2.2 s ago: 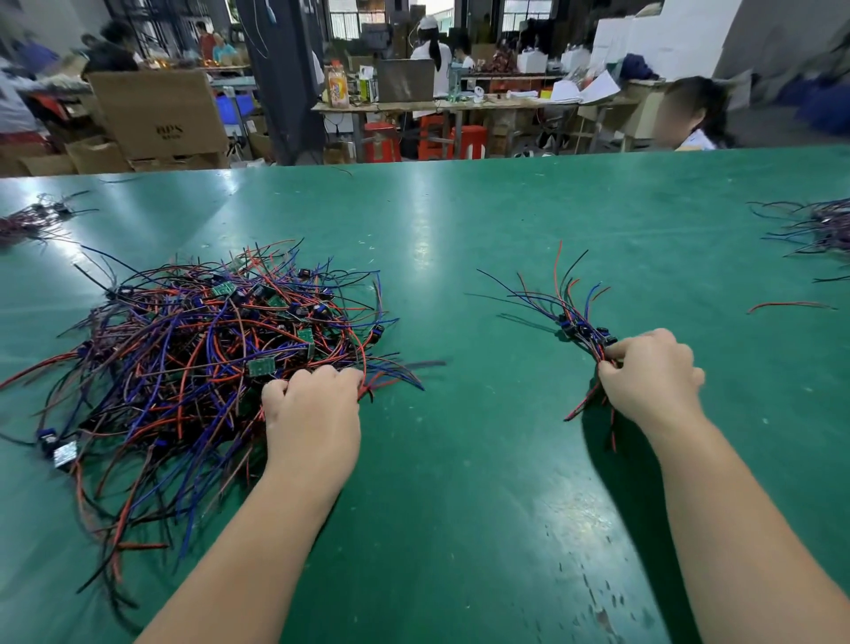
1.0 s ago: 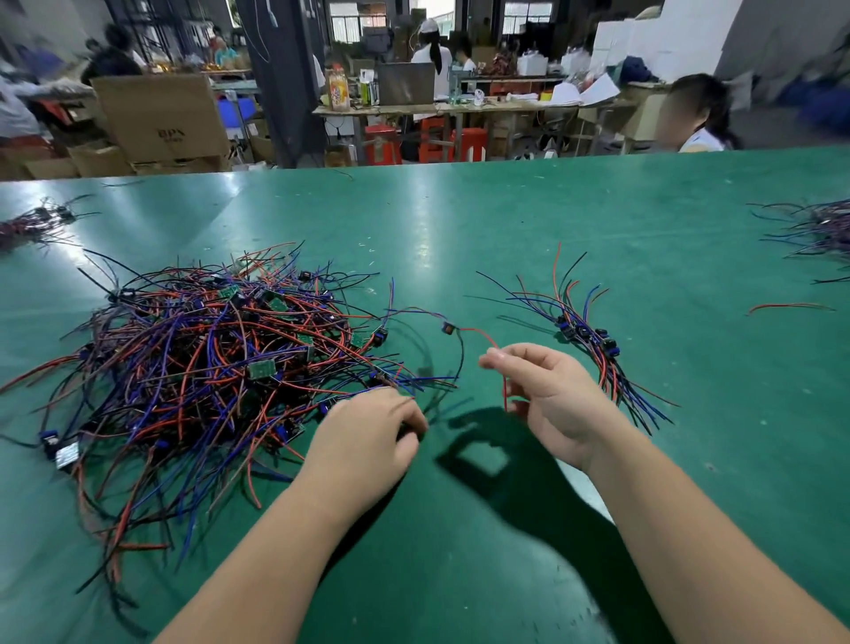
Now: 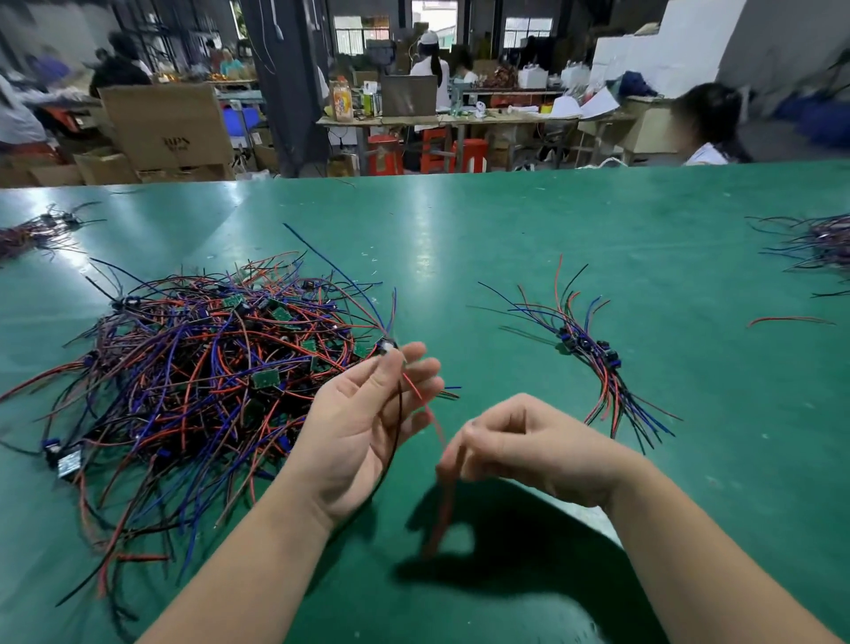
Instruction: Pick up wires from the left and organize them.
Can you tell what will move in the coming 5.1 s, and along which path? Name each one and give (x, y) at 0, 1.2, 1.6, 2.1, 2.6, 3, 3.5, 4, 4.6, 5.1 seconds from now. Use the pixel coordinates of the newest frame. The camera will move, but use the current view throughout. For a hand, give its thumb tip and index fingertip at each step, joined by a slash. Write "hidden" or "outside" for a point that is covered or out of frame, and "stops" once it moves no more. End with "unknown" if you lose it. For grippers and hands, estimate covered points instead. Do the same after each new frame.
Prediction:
small circuit board with red, black and blue wires: (386, 349) (490, 492) (489, 509) (442, 386) (470, 390) (468, 423) (500, 480) (450, 411) (599, 358) (595, 351)
left hand: (401, 360)/(431, 355) (507, 482)/(508, 486) (505, 500)/(512, 491) (448, 396)/(417, 396) (471, 426)/(460, 418) (480, 433)/(470, 420) (517, 504)/(508, 491) (448, 405)/(449, 406) (406, 419)/(386, 409) (406, 408)/(397, 427)
right hand: (447, 437)/(455, 464) (518, 363)/(523, 362) (550, 351)/(548, 368) (458, 408)/(446, 400) (479, 381)/(475, 379) (474, 393)/(485, 393) (560, 343)/(566, 355) (445, 425)/(457, 410) (605, 374)/(596, 374) (509, 389)/(496, 390)

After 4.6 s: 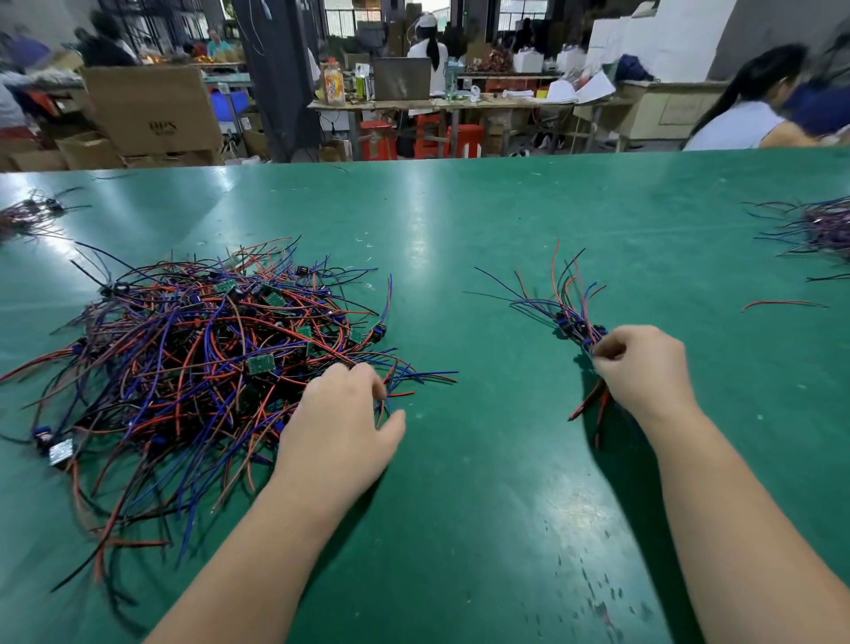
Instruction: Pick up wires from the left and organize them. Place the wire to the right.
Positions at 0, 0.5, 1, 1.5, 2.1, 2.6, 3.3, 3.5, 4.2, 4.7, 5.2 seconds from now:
small circuit board with red, black and blue wires: hidden (385, 395) (487, 353) (430, 385) (451, 406) (472, 440) (435, 384) (445, 370) (472, 432) (483, 464) (490, 470)
left hand: (404, 403)/(384, 393) (404, 392)/(395, 411) (492, 455)/(481, 459) (443, 372)/(464, 394) (457, 396)/(467, 399) (490, 450)/(493, 444) (429, 380)/(450, 364) (431, 372)/(427, 359) (484, 428)/(488, 422) (507, 465)/(500, 466) (510, 476)/(502, 463)
right hand: (602, 357)/(592, 358) (507, 372)/(493, 374) (498, 345)/(487, 353) (444, 398)/(440, 390) (458, 387)/(457, 398) (527, 334)/(537, 336) (556, 331)/(543, 337) (463, 408)/(450, 380) (454, 409)/(447, 412) (508, 344)/(510, 344) (528, 344)/(536, 357)

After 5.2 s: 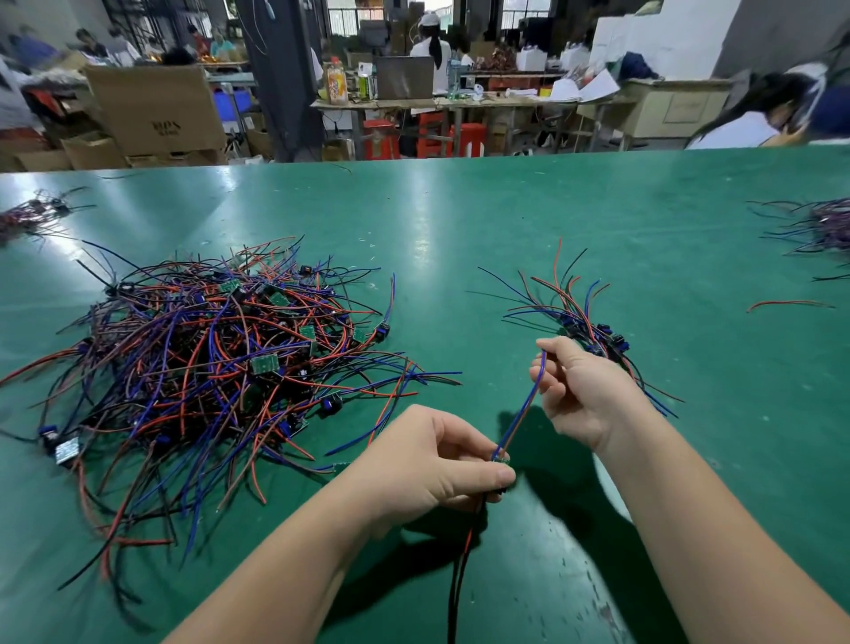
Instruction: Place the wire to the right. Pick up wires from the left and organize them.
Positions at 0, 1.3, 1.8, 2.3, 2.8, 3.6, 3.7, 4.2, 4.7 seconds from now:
small circuit board with red, black and blue wires: (494, 470) (621, 346) hidden hidden hidden hidden hidden hidden hidden
loose blue wire: (381, 418) (389, 410) (396, 389) (473, 374) (479, 368) (403, 270) stops
small circuit board with red, black and blue wires: hidden hidden hidden hidden (367, 419) (366, 443) (377, 442) (415, 410) (441, 376)
left hand: (514, 477)/(506, 464) (404, 399)/(398, 382) (387, 381)/(382, 390) (437, 375)/(440, 386) (392, 386)/(374, 398) (393, 433)/(368, 450) (394, 426)/(380, 454) (385, 343)/(393, 355) (434, 372)/(449, 388)
right hand: (532, 344)/(540, 358) (622, 342)/(621, 339) (533, 361)/(520, 362) (475, 364)/(468, 364) (468, 369)/(480, 356) (449, 409)/(435, 405) (451, 408)/(433, 406) (412, 402)/(408, 397) (450, 371)/(433, 358)

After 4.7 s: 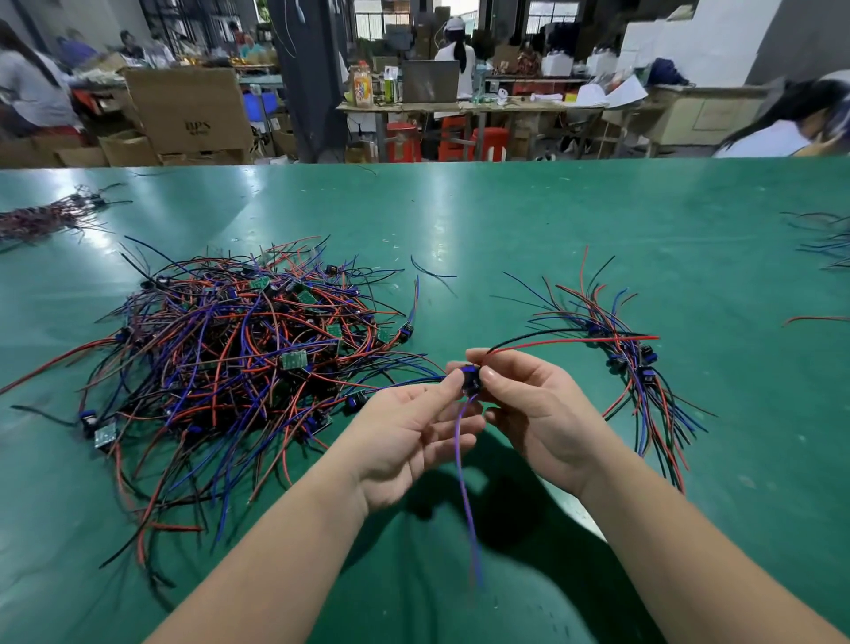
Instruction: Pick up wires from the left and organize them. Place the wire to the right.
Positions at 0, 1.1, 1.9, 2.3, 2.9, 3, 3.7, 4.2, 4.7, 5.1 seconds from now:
small circuit board with red, black and blue wires: (470, 380) (512, 446) (475, 390) (511, 420) (523, 525) (522, 476) (590, 328) (605, 362) (612, 358) (612, 358)
small circuit board with red, black and blue wires: hidden hidden hidden hidden hidden hidden hidden (365, 401) (402, 391) (491, 378)
left hand: (464, 375)/(477, 392) (522, 460)/(520, 453) (502, 407)/(460, 389) (506, 410)/(512, 410) (539, 523)/(537, 519) (531, 472)/(528, 472) (415, 391)/(423, 366) (374, 394)/(376, 390) (434, 371)/(435, 361) (463, 415)/(455, 374)
right hand: (479, 375)/(462, 362) (559, 347)/(559, 339) (488, 385)/(473, 382) (499, 387)/(498, 393) (611, 322)/(614, 323) (634, 325)/(633, 323) (579, 338)/(586, 331) (619, 376)/(608, 350) (461, 404)/(450, 370) (513, 340)/(513, 348)

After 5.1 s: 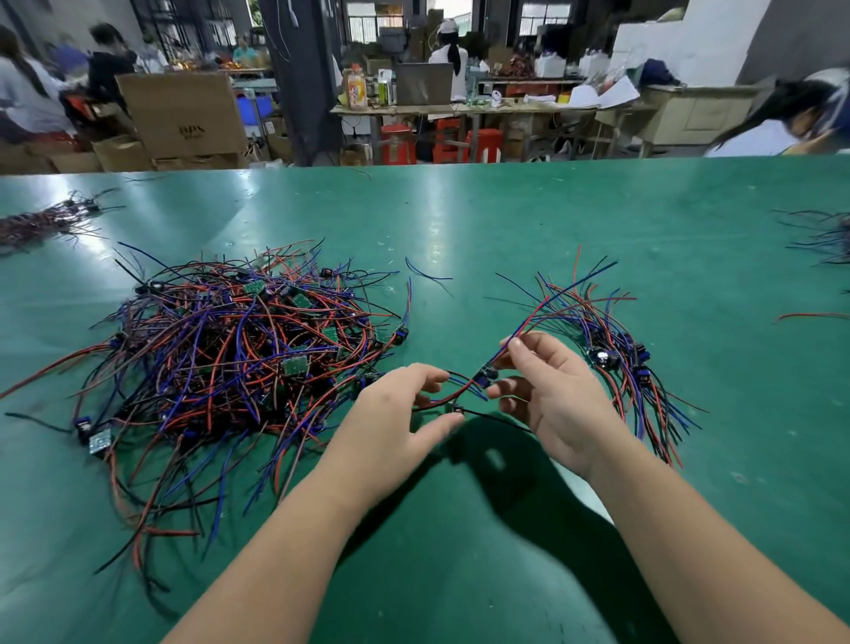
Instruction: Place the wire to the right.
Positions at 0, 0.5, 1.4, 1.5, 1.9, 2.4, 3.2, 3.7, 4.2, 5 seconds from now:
small circuit board with red, black and blue wires: (485, 378) (526, 367) (533, 359) (521, 372) (488, 422) (511, 476) (447, 375) (481, 385) (498, 430) (483, 402)
left hand: (458, 416)/(449, 375) (404, 392)/(437, 350) (367, 382)/(364, 313) (390, 380)/(401, 340) (501, 414)/(499, 417) (531, 467)/(540, 463) (484, 385)/(435, 395) (486, 401)/(480, 398) (511, 431)/(506, 443) (477, 402)/(487, 404)
right hand: (506, 341)/(506, 349) (536, 326)/(528, 336) (535, 334)/(526, 338) (528, 335)/(503, 355) (474, 390)/(473, 407) (537, 339)/(543, 346) (484, 379)/(463, 381) (488, 377)/(476, 380) (504, 371)/(510, 374) (481, 411)/(483, 396)

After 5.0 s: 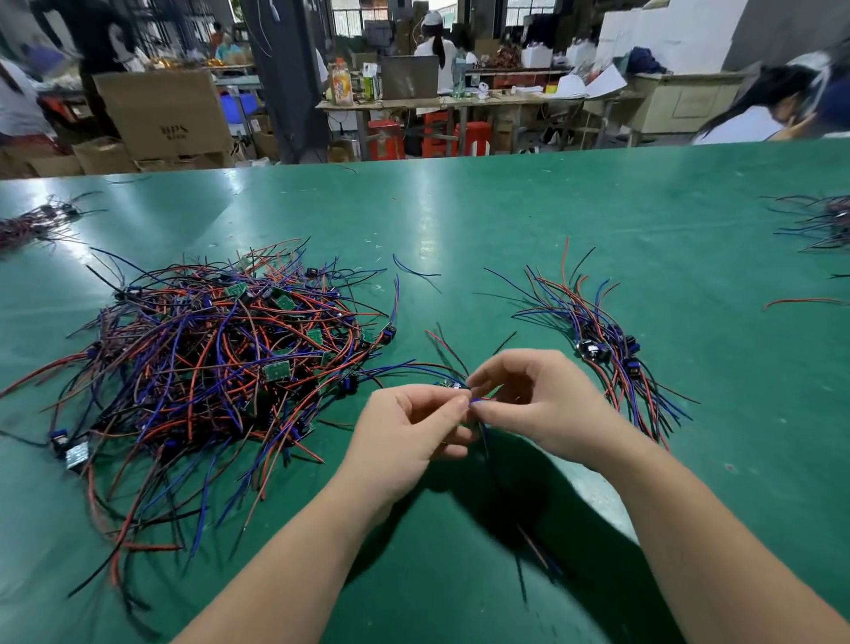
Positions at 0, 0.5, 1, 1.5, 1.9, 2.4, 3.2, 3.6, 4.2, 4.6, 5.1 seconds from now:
small circuit board with red, black and blue wires: (471, 401) (476, 403) (591, 344) hidden hidden hidden hidden hidden hidden hidden hidden
small circuit board with red, black and blue wires: (442, 395) (442, 395) (447, 395) (506, 388) (472, 421) (499, 496) (467, 402) (475, 437) (463, 458) (450, 404) (585, 350)
left hand: (465, 401)/(475, 403) (413, 394)/(416, 368) (415, 400)/(421, 390) (526, 469)/(519, 465) (476, 409)/(480, 418) (511, 481)/(521, 476) (500, 424)/(464, 404) (487, 421)/(488, 414) (483, 432)/(484, 432) (449, 390)/(450, 393) (372, 394)/(375, 358)
right hand: (469, 410)/(470, 395) (467, 403)/(472, 394) (589, 339)/(587, 345) (498, 365)/(486, 371) (470, 396)/(472, 401) (527, 345)/(533, 345) (477, 365)/(463, 372) (459, 399)/(479, 407) (644, 328)/(637, 320) (435, 420)/(452, 405) (593, 362)/(587, 353)

